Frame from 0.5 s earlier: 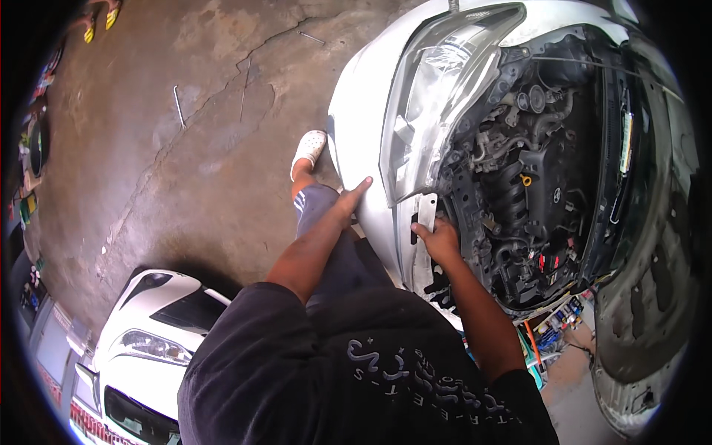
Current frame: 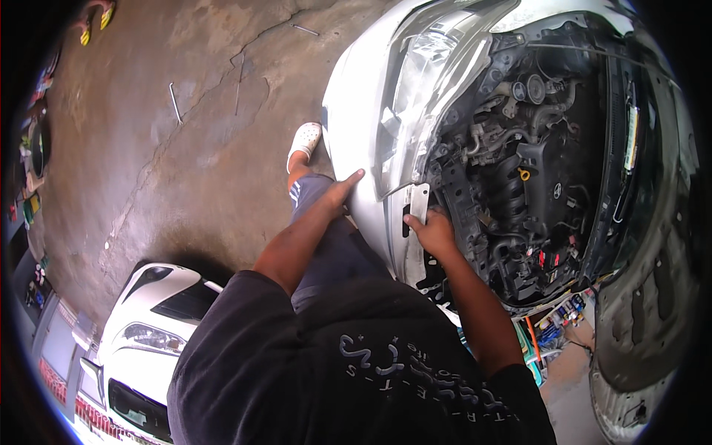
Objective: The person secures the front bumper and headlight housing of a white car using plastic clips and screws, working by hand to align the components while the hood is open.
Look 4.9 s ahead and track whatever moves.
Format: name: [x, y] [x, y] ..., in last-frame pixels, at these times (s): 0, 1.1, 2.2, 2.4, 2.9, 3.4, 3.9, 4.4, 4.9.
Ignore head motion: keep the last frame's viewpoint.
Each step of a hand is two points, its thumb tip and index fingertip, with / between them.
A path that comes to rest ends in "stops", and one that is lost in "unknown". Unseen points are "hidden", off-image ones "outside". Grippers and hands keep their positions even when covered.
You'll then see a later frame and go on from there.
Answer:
white front bumper: [375, 222] [382, 228] [382, 233] [387, 224] [377, 203] [375, 201] [380, 206] [375, 197] [372, 206]
left hand: [364, 168]/[354, 182] [415, 195]/[363, 141] [412, 195]/[364, 140] [416, 195]/[371, 138] [398, 186]/[362, 134] [389, 193]/[359, 138] [319, 205]/[294, 161] [291, 191]/[271, 151] [287, 91]/[277, 72]
right hand: [407, 215]/[421, 212] [433, 195]/[436, 192] [424, 194]/[428, 187] [419, 193]/[422, 179] [418, 187]/[420, 178] [409, 182]/[422, 177] [409, 190]/[416, 189] [409, 181]/[410, 184] [439, 172]/[452, 173]

